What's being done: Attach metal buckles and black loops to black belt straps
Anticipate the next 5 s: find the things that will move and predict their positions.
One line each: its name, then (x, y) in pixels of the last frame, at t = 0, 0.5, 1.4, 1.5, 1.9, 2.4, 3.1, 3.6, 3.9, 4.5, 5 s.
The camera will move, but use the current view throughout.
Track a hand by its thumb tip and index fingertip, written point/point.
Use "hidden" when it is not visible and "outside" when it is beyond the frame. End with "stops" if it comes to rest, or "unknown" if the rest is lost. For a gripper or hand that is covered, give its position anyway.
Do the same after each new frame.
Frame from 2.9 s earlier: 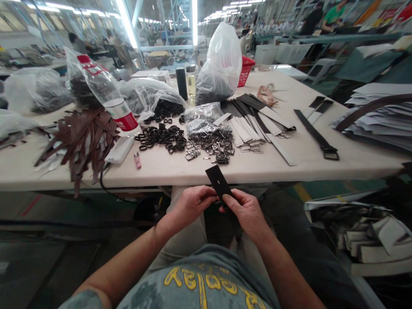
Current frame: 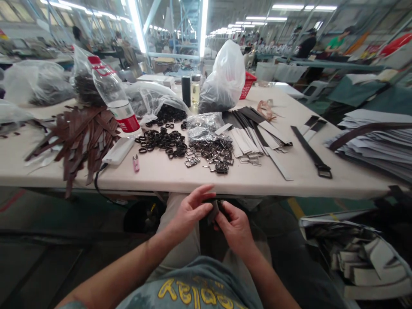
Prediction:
black belt strap: (214, 211) (214, 218) (210, 171) (211, 172) (215, 165) (224, 157) (216, 164) (211, 161) (212, 162) (212, 174) (214, 171)
metal buckle: (217, 205) (205, 217) (206, 199) (208, 202) (213, 200) (220, 189) (219, 196) (211, 189) (213, 194) (215, 200) (216, 204)
black keeper loop: hidden hidden hidden hidden hidden hidden (175, 160) (203, 185) (206, 188) (212, 196) (212, 201)
left hand: (210, 206)/(213, 191) (204, 217)/(200, 218) (209, 203)/(210, 206) (212, 206)/(213, 209) (216, 203)/(216, 207) (212, 191)/(213, 195) (179, 157)/(178, 162) (203, 188)/(200, 188) (205, 192)/(204, 183) (212, 200)/(212, 195) (209, 203)/(215, 198)
right hand: (213, 209)/(215, 218) (213, 222)/(221, 231) (205, 217)/(202, 205) (204, 209)/(200, 202) (214, 199)/(207, 194) (219, 185)/(215, 186) (216, 192)/(216, 198) (210, 186)/(210, 192) (211, 191)/(212, 198) (210, 201)/(211, 204) (213, 205)/(208, 199)

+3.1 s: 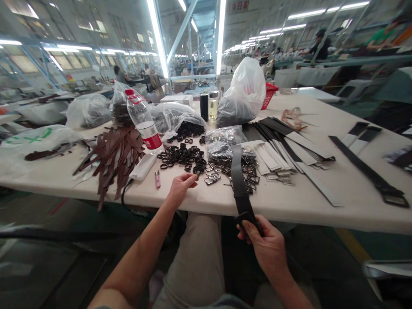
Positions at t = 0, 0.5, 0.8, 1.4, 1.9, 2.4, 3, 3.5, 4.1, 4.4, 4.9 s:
black belt strap: (239, 185) (236, 182) (236, 183) (238, 197) (240, 194) (244, 196) (234, 201) (210, 173) (214, 189) (224, 194) (221, 201)
metal buckle: (245, 223) (234, 214) (237, 220) (240, 227) (241, 233) (241, 238) (245, 248) (240, 244) (237, 247) (240, 246) (245, 245)
black keeper loop: (195, 178) (227, 209) (231, 213) (238, 223) (239, 229) (243, 228) (244, 233) (239, 229) (236, 231) (240, 232) (246, 234)
left hand: (199, 175)/(198, 180) (227, 214)/(223, 212) (229, 218)/(227, 207) (237, 229)/(237, 222) (233, 231)/(240, 226) (235, 229)/(243, 226) (236, 199)/(247, 206) (236, 224)/(247, 223) (233, 235)/(242, 218) (235, 233)/(242, 219) (245, 235)/(251, 221)
right hand: (242, 219)/(241, 225) (235, 211)/(235, 218) (236, 217)/(237, 225) (236, 228)/(237, 232) (239, 235)/(233, 226) (242, 229)/(237, 229) (242, 233)/(237, 239) (239, 233)/(232, 231) (244, 230)/(231, 229) (240, 234)/(231, 226) (242, 239)/(235, 232)

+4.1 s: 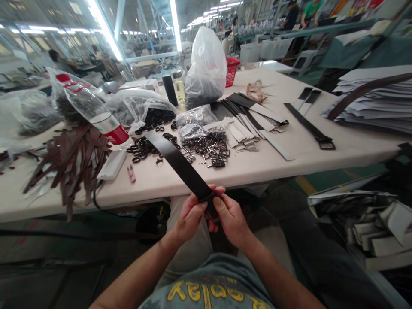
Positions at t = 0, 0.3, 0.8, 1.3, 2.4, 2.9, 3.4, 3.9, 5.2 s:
black belt strap: (182, 167) (191, 170) (189, 177) (296, 91) (291, 123) stops
metal buckle: (213, 212) (215, 210) (220, 208) (309, 130) (306, 138) stops
black keeper loop: (208, 199) (211, 198) (215, 199) (308, 118) (302, 134) stops
black belt strap: hidden hidden hidden hidden (272, 194) (237, 215) (220, 217) (196, 207) (219, 194)
left hand: (206, 203)/(214, 187) (206, 200)/(214, 188) (216, 200)/(222, 188) (226, 224)/(232, 213) (237, 210)/(241, 208) (211, 174)/(221, 177) (191, 203)/(193, 207) (196, 207)/(199, 212) (163, 167)/(164, 163)
right hand: (214, 196)/(206, 199) (211, 200)/(205, 197) (212, 204)/(209, 201) (309, 118)/(306, 123) (265, 172)/(262, 172) (270, 251)/(263, 247) (245, 216)/(240, 205) (199, 211)/(198, 199) (219, 197)/(219, 195)

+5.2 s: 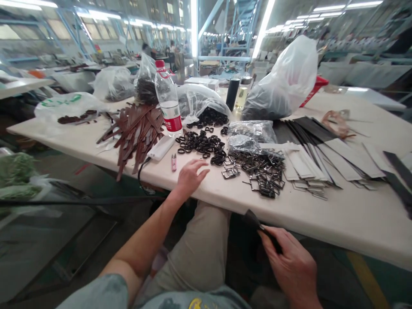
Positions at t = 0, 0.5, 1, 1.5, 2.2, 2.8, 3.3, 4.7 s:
black belt strap: (263, 230) (262, 227) (249, 220) (248, 230) (249, 229) (250, 230) (250, 227) (249, 221)
black keeper loop: hidden (210, 175) (233, 205) (237, 215) (241, 216) (246, 224) (251, 226) hidden
left hand: (208, 170)/(209, 167) (211, 173)/(215, 168) (236, 204)/(239, 197) (241, 211)/(240, 209) (246, 210)/(247, 209) (238, 212)/(251, 215) (250, 228)/(256, 217) (241, 188)/(239, 188)
right hand: (262, 234)/(260, 230) (261, 228)/(261, 227) (253, 224)/(251, 223) (251, 235)/(248, 235) (254, 237)/(250, 236) (255, 234)/(250, 234) (255, 232)/(249, 235) (252, 227)/(248, 235)

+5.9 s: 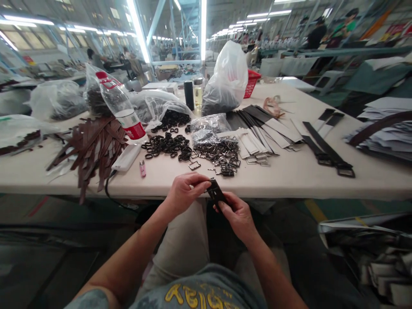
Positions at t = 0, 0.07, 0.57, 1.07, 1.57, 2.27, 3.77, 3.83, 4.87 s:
black belt strap: (219, 197) (217, 199) (215, 206) (213, 204) (216, 203) (210, 207) (212, 210) stops
metal buckle: (211, 183) (210, 183) (215, 196) (215, 203) (217, 202) (211, 194) (215, 200) (215, 202) (203, 205)
left hand: (209, 183)/(210, 185) (207, 182)/(209, 184) (214, 193)/(214, 194) (215, 197)/(215, 195) (206, 193)/(214, 197) (210, 197)/(209, 191) (209, 204)/(219, 199) (200, 197)/(218, 200) (204, 210)/(203, 212)
right hand: (219, 201)/(215, 196) (218, 205)/(214, 201) (219, 214)/(213, 212) (213, 214)/(210, 214) (215, 209)/(215, 215) (211, 212)/(211, 217) (213, 207)/(213, 213) (213, 207)/(214, 213) (223, 215)/(231, 222)

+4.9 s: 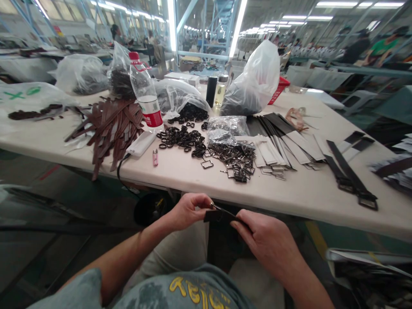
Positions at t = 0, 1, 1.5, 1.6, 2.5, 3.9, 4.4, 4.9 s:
black belt strap: (223, 216) (246, 174) (255, 170) (258, 169) (234, 172) (230, 170) (234, 168) (239, 175)
black keeper loop: hidden (240, 186) (253, 180) (257, 178) (231, 179) (228, 178) (231, 177) (238, 182)
metal buckle: (213, 207) (232, 204) (243, 203) (247, 202) (228, 201) (224, 199) (227, 199) (234, 208)
black keeper loop: hidden hidden hidden hidden hidden hidden (192, 147) (224, 189)
left hand: (216, 212)/(213, 213) (235, 209)/(234, 211) (231, 199)/(229, 207) (217, 181)/(216, 189) (190, 152)/(188, 156) (194, 159)/(189, 164) (195, 146)/(192, 151) (221, 188)/(222, 200)
right hand: (233, 221)/(241, 230) (227, 203)/(222, 195) (245, 195)/(234, 193) (250, 196)/(240, 195) (228, 202)/(223, 200) (222, 200)/(219, 203) (226, 199)/(222, 202) (235, 201)/(225, 195)

